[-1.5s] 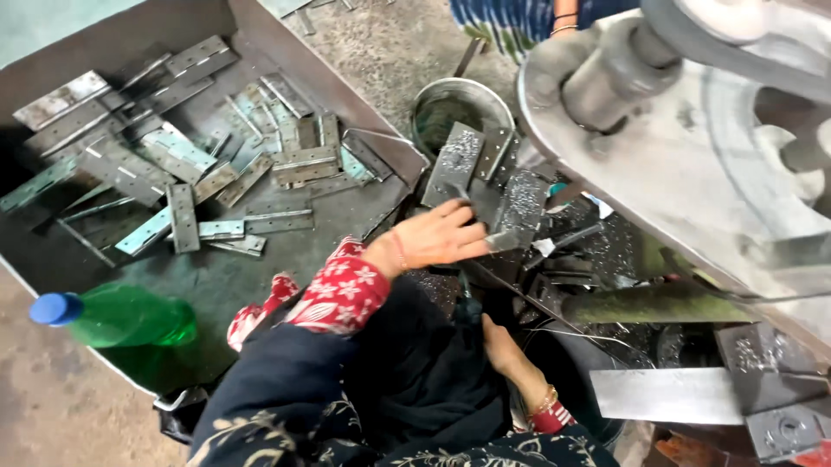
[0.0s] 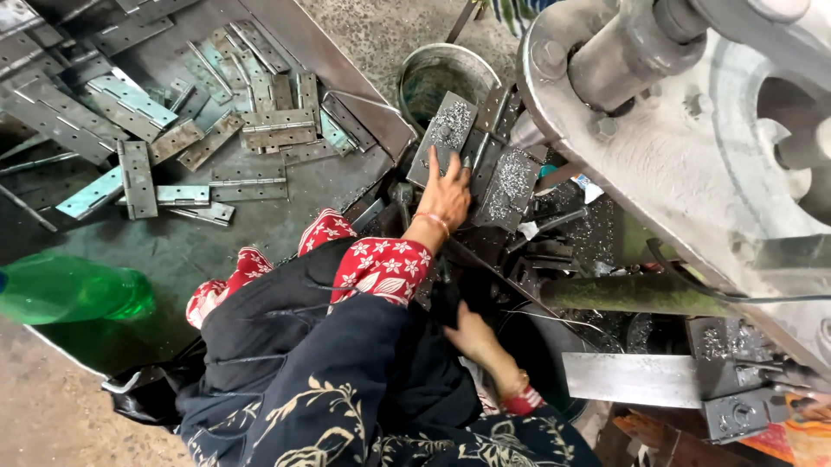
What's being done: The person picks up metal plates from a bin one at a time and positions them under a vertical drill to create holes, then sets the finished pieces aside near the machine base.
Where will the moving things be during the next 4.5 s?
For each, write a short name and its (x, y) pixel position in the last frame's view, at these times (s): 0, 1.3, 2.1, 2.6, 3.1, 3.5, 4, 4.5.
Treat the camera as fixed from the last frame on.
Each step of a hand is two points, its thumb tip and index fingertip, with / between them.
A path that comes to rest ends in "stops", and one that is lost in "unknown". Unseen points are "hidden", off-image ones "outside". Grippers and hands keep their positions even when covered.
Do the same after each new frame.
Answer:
steel hinge: (482, 161) (485, 151) (490, 148) (495, 138) (482, 167) (474, 193) (486, 217) (481, 200)
black-handled drill lever: (445, 304) (441, 311) (442, 306) (442, 307) (455, 296) (457, 297) (465, 294) (465, 294)
left hand: (464, 204)/(460, 193) (465, 194)/(462, 184) (470, 195)/(468, 181) (473, 174)/(468, 165) (457, 213)/(454, 202) (451, 234)/(450, 218) (475, 217)/(471, 210) (452, 191)/(456, 163)
right hand: (448, 331)/(463, 305) (437, 335)/(452, 304) (443, 319)/(448, 304) (431, 332)/(440, 312) (451, 318)/(460, 305) (452, 313)/(467, 300) (509, 271)/(517, 253) (502, 240)/(509, 229)

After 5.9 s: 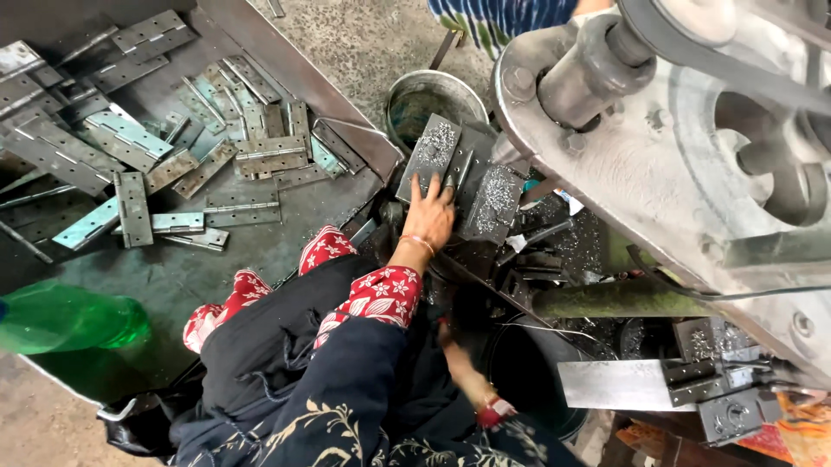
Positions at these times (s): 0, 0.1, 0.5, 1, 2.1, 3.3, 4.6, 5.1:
steel hinge: (464, 171) (461, 175) (458, 160) (464, 161) (464, 163) (475, 147) stops
grey steel hinge: (243, 208) (243, 208) (243, 208) (243, 208) (243, 208) (243, 208) (305, 206) (456, 188)
black-handled drill lever: (435, 319) (431, 320) (429, 325) (440, 313) (438, 313) (445, 314) stops
left hand: (448, 214)/(445, 205) (445, 216)/(444, 206) (446, 205)/(443, 197) (447, 207)/(445, 197) (444, 216)/(443, 202) (435, 188)/(434, 170) (294, 220)/(306, 194) (440, 192)/(443, 162)
right hand: (433, 345)/(446, 326) (429, 344)/(441, 325) (439, 347)/(448, 324) (442, 339)/(456, 319) (441, 337)/(453, 310) (449, 330)/(453, 316) (455, 331)/(465, 314) (447, 333)/(460, 312)

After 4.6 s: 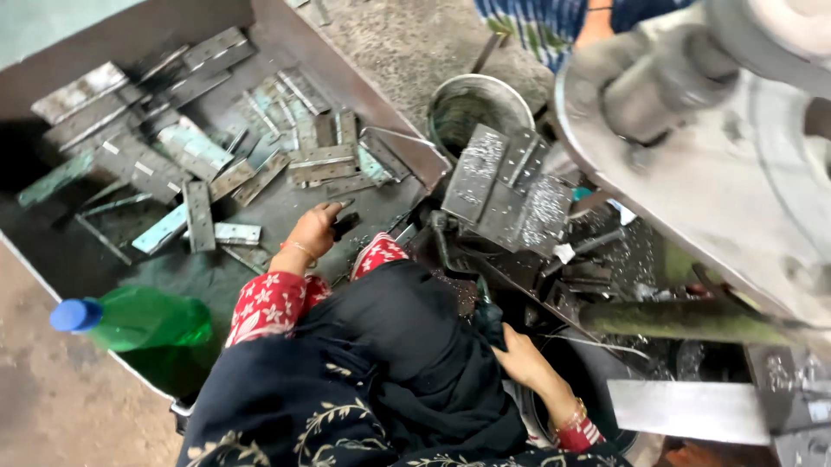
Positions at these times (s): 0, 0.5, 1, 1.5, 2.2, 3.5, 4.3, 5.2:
steel hinge: (523, 160) (523, 160) (510, 155) (514, 145) (520, 136) hidden hidden hidden
grey steel hinge: (343, 218) (491, 202) (494, 219) (495, 196) (498, 189) (515, 167) (500, 193) (512, 254)
black-handled drill lever: (488, 323) (484, 324) (479, 324) (467, 334) (476, 327) (482, 328) (479, 321) (487, 326)
left hand: (331, 231)/(344, 206) (475, 205)/(479, 175) (468, 253)/(480, 230) (472, 241)/(473, 231) (478, 237)/(475, 226) (495, 210)/(492, 199) (478, 245)/(475, 233) (500, 247)/(496, 239)
right hand: (488, 345)/(499, 327) (481, 346)/(494, 325) (473, 345)/(488, 328) (462, 356)/(481, 334) (475, 349)/(488, 330) (484, 352)/(488, 333) (479, 346)/(488, 326) (531, 292)/(537, 274)

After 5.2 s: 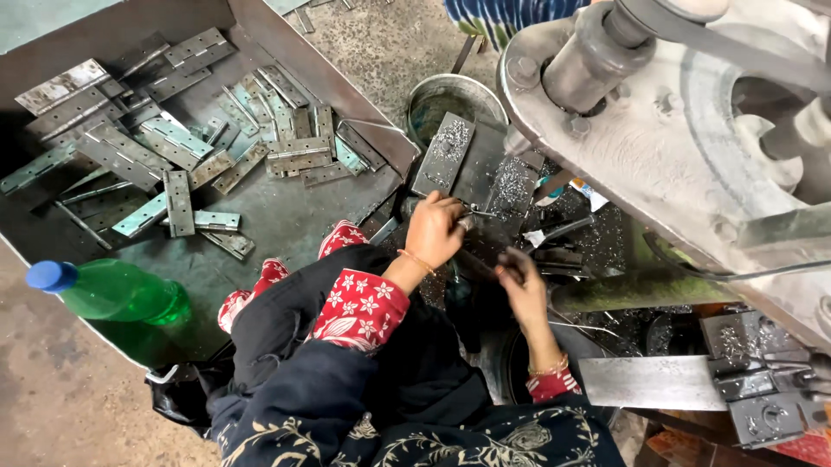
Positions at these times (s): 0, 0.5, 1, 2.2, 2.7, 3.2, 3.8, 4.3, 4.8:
grey steel hinge: (480, 230) (469, 212) (466, 190) (468, 170) (486, 161) (485, 146) (496, 155) stops
shiny bluish steel hinge: (217, 221) (217, 221) (217, 221) (217, 221) (217, 221) (217, 221) (217, 221) (210, 221) (270, 223)
folded grey steel hinge: (179, 204) (179, 204) (179, 204) (179, 204) (179, 204) (179, 204) (179, 204) (179, 204) (201, 192)
black-handled drill lever: (461, 301) (461, 301) (450, 299) (442, 318) (446, 323) (443, 322) (468, 307) (469, 309) (465, 314)
left hand: (468, 222)/(465, 214) (441, 210)/(448, 188) (437, 227)/(449, 210) (449, 210)/(447, 202) (458, 202)/(459, 190) (459, 191)/(456, 182) (360, 191)/(366, 182) (240, 236)/(254, 223) (269, 238)/(292, 224)
right hand: (500, 269)/(506, 253) (479, 243)/(485, 233) (457, 293)/(470, 269) (441, 336)/(449, 324) (452, 339)/(455, 330) (451, 338)/(453, 329) (479, 312)/(475, 320) (481, 319)/(474, 322) (478, 322)/(469, 325)

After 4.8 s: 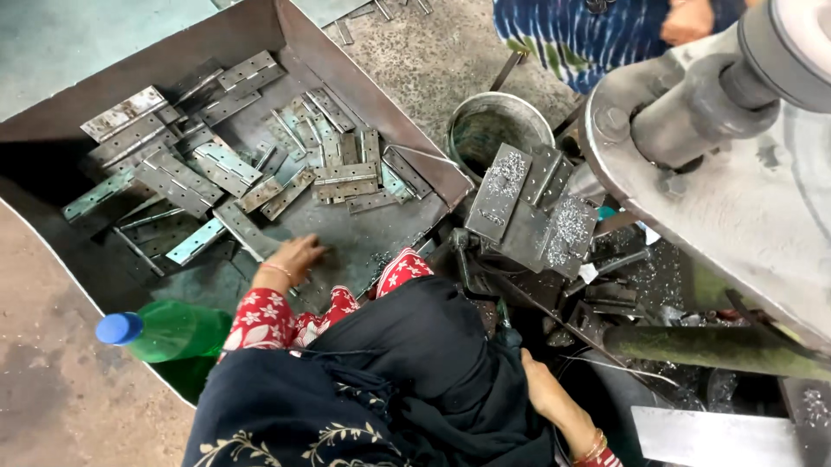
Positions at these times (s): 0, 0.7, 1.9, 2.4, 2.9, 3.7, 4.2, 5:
grey steel hinge: (547, 178) (547, 178) (531, 158) (543, 150) hidden hidden hidden hidden
shiny bluish steel hinge: (312, 257) (398, 250) (525, 237) (527, 231) (521, 217) (526, 207) (535, 199) (533, 183)
folded grey steel hinge: (244, 230) (269, 250) stops
left hand: (306, 263)/(329, 248) (369, 259)/(390, 242) (495, 260)/(496, 244) (505, 255)/(501, 240) (509, 246)/(502, 231) (511, 242)/(503, 229) (516, 234)/(510, 220) (507, 220)/(501, 209)
right hand: (526, 356)/(514, 356) (526, 353)/(520, 357) (490, 372)/(506, 346) (500, 372)/(514, 348) (496, 371)/(505, 346) (497, 366)/(507, 347) (502, 366)/(509, 348) (500, 357)/(507, 337)

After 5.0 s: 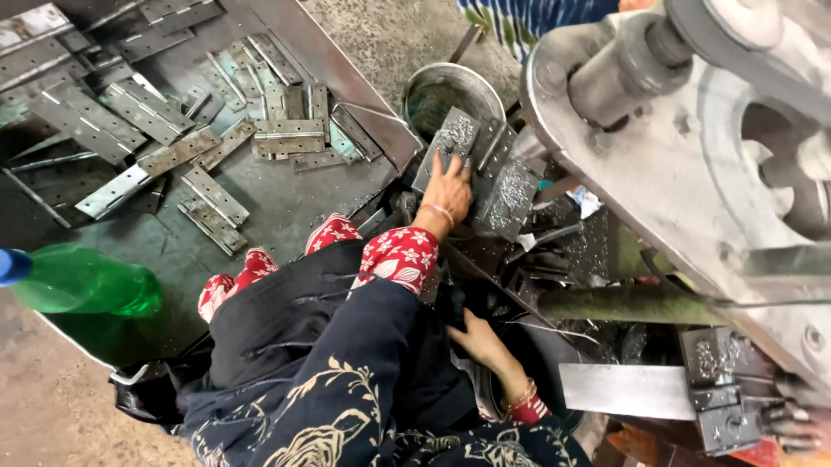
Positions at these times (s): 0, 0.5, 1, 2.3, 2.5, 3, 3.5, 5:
shiny bluish steel hinge: (491, 147) (495, 161) (476, 202) (474, 219) (479, 202) (479, 191) (486, 194) (495, 155)
left hand: (467, 197)/(462, 187) (477, 194)/(472, 183) (450, 248)/(449, 236) (449, 209)/(454, 183) (453, 230)/(457, 206) (459, 231)/(458, 221) (466, 225)/(463, 217) (473, 198)/(469, 188)
right hand: (450, 329)/(459, 313) (449, 343)/(463, 327) (450, 331)/(463, 319) (482, 255)/(492, 233) (460, 250)/(471, 219) (451, 336)/(474, 303) (450, 344)/(465, 319) (446, 352)/(453, 331)

